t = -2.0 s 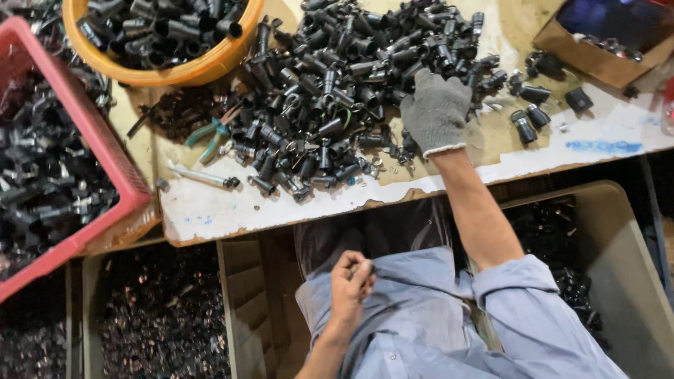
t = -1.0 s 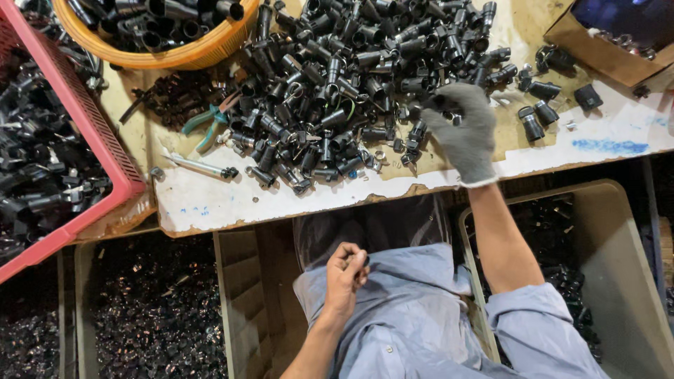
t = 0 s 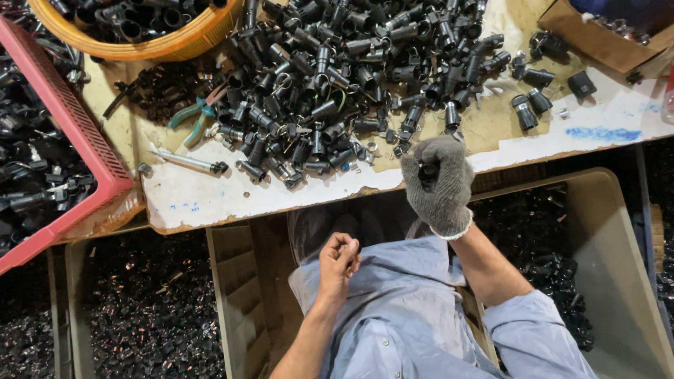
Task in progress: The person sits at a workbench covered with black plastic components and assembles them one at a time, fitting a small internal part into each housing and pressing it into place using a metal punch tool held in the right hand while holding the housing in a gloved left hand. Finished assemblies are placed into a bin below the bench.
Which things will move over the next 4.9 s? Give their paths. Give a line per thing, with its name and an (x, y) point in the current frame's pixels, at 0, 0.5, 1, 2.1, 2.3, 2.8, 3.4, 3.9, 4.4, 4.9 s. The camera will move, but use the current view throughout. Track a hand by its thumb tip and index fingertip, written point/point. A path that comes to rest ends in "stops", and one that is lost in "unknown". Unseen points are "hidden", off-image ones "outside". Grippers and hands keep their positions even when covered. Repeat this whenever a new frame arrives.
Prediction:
black cylindrical lock housing: (429, 169) (400, 179) (170, 256) hidden hidden hidden hidden hidden hidden hidden
black cylindrical lock housing: (452, 116) (452, 116) (452, 116) (423, 128) (437, 175) (432, 192) (430, 199) (404, 194) hidden hidden
left hand: (354, 242)/(351, 246) (356, 225)/(353, 229) (344, 218)/(344, 221) (356, 209)/(355, 211) (362, 208)/(360, 212) (360, 206)/(357, 210) (361, 207)/(359, 210) (361, 207)/(358, 212) (354, 209)/(353, 215) (359, 204)/(359, 209)
right hand: (405, 155)/(428, 157) (372, 179)/(383, 162) (262, 287)/(226, 266) (399, 140)/(419, 121) (409, 162)/(429, 154) (408, 160)/(425, 169) (396, 176)/(413, 177) (387, 198)/(387, 184) (248, 304)/(228, 286) (344, 94)/(364, 62)

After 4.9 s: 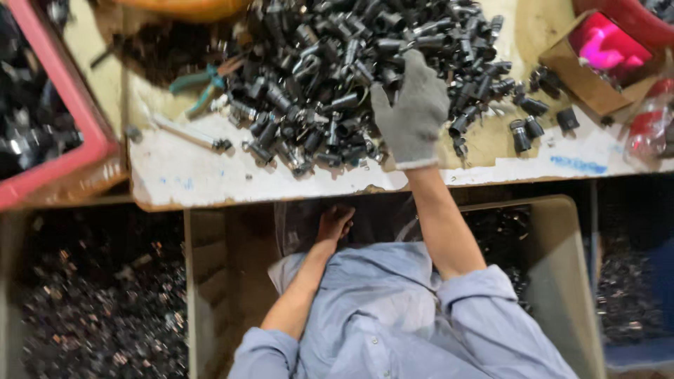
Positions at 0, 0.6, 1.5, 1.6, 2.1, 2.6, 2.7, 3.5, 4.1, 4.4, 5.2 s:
black cylindrical lock housing: (438, 120) (448, 131) hidden hidden hidden hidden hidden hidden hidden hidden hidden
black cylindrical lock housing: hidden hidden hidden hidden hidden (458, 90) (461, 103) (421, 188) outside hidden hidden
right hand: (376, 91)/(405, 63) (421, 128)/(442, 121) (347, 253)/(337, 240) (338, 269)/(327, 254) (356, 113)/(365, 88) (431, 82)/(444, 69) (458, 100)/(459, 88) (396, 182)/(412, 180) (300, 249)/(285, 194) (344, 119)/(346, 97) (438, 162)/(429, 154)

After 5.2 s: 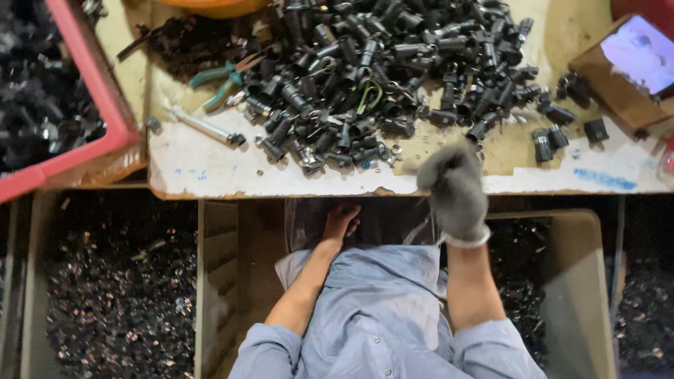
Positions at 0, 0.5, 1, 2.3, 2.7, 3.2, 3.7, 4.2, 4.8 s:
black cylindrical lock housing: (448, 168) (399, 253) (385, 254) hidden hidden hidden hidden hidden hidden
black cylindrical lock housing: hidden hidden hidden hidden (434, 140) (387, 242) (380, 250) hidden hidden
handful of small metal parts: hidden (344, 243) (366, 252) (380, 249) (335, 250) (366, 242) (361, 252) (322, 216) (328, 185)
left hand: (362, 200)/(360, 204) (366, 238)/(362, 238) (390, 255)/(387, 248) (378, 238)/(387, 226) (334, 244)/(336, 242) (385, 245)/(383, 235) (379, 250)/(379, 243) (342, 200)/(341, 197) (338, 165)/(336, 161)
right hand: (446, 172)/(437, 164) (386, 251)/(395, 243) (382, 261)/(383, 232) (399, 145)/(414, 110) (418, 151)/(435, 129) (379, 241)/(386, 223) (376, 257)/(377, 218) (452, 246)/(446, 240) (475, 140)/(469, 127)

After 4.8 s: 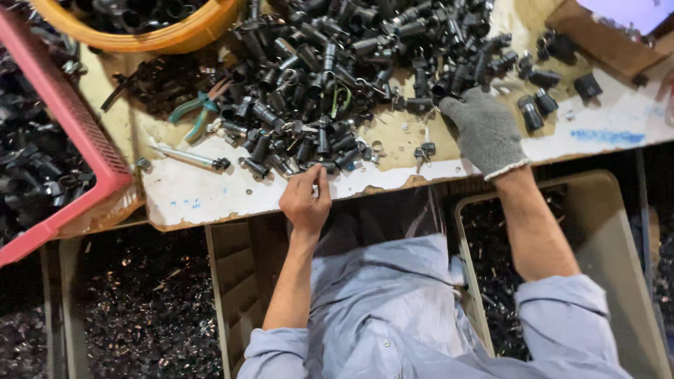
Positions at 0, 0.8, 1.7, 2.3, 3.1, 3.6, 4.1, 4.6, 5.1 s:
silver metal punch tool: (187, 156) (187, 156) (187, 156) (181, 151) (319, 163) (364, 175) (362, 176) (352, 181) (364, 180)
black cylindrical lock housing: hidden hidden hidden (379, 154) (393, 147) (384, 159) (381, 161) (373, 170) hidden
small silver metal cap: hidden hidden hidden hidden (392, 143) (383, 156) (381, 159) (372, 168) hidden
left hand: (322, 169)/(318, 166) (322, 167)/(319, 164) (319, 165)/(315, 163) (196, 147)/(162, 153) (313, 187)/(307, 164) (363, 192)/(364, 171) (358, 193)/(357, 172) (347, 192)/(350, 174) (364, 189)/(365, 171)
right hand: (454, 119)/(445, 106) (487, 114)/(476, 104) (357, 134)/(351, 116) (378, 133)/(379, 120) (373, 149)/(382, 143) (363, 157)/(374, 155) (369, 164)/(371, 156) (369, 173)/(363, 169) (367, 151)/(366, 159)

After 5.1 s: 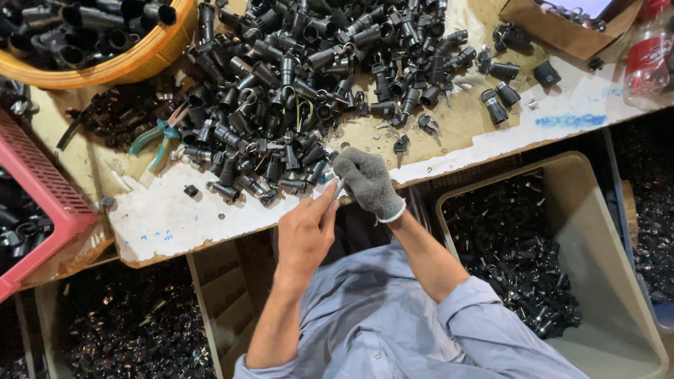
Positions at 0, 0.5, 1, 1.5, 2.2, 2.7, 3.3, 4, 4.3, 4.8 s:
silver metal punch tool: (335, 194) (339, 189) (343, 189) (331, 189) (182, 204) (164, 215) (278, 231) (288, 230) (286, 229) (280, 230)
small silver metal cap: hidden hidden hidden hidden (178, 173) (166, 179) stops
left hand: (336, 203)/(335, 185) (343, 200)/(338, 181) (349, 199)/(341, 180) (336, 196)/(329, 178) (186, 205)/(173, 188) (172, 220)/(157, 206) (288, 235)/(276, 219) (296, 239)/(285, 222) (294, 238)/(282, 221) (288, 237)/(278, 219)
right hand: (336, 162)/(337, 171) (338, 151)/(337, 161) (344, 145)/(348, 164) (342, 154)/(337, 156) (341, 162)/(343, 134) (331, 152)/(333, 120) (336, 165)/(344, 145) (363, 148)/(342, 137) (357, 153)/(345, 136) (333, 157)/(337, 140)

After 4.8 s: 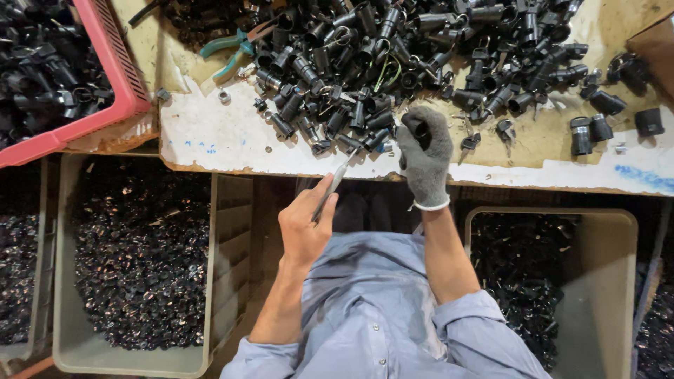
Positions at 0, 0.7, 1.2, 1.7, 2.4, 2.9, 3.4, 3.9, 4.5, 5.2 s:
silver metal punch tool: (334, 183) (390, 151) (393, 152) (401, 146) (398, 125) (307, 117) (283, 107) (281, 108) (289, 114) (293, 114)
black cylindrical lock housing: (420, 132) (410, 141) (409, 141) (410, 142) (415, 138) (418, 134) (376, 156) outside hidden hidden
black cylindrical lock housing: hidden hidden hidden hidden hidden hidden hidden hidden (372, 119) (443, 130)
left hand: (333, 194)/(330, 173) (385, 166)/(383, 148) (387, 180)/(387, 145) (397, 171)/(398, 145) (406, 149)/(399, 142) (306, 126)/(301, 120) (287, 117)/(278, 114) (286, 118)/(275, 114) (292, 123)/(280, 118) (295, 123)/(285, 118)
right hand: (401, 131)/(413, 115) (403, 136)/(408, 119) (404, 139)/(410, 120) (405, 141)/(413, 123) (395, 142)/(405, 125) (403, 135)/(426, 116) (366, 165)/(364, 140) (361, 25)/outside (383, 138)/(375, 109) (418, 128)/(441, 118)

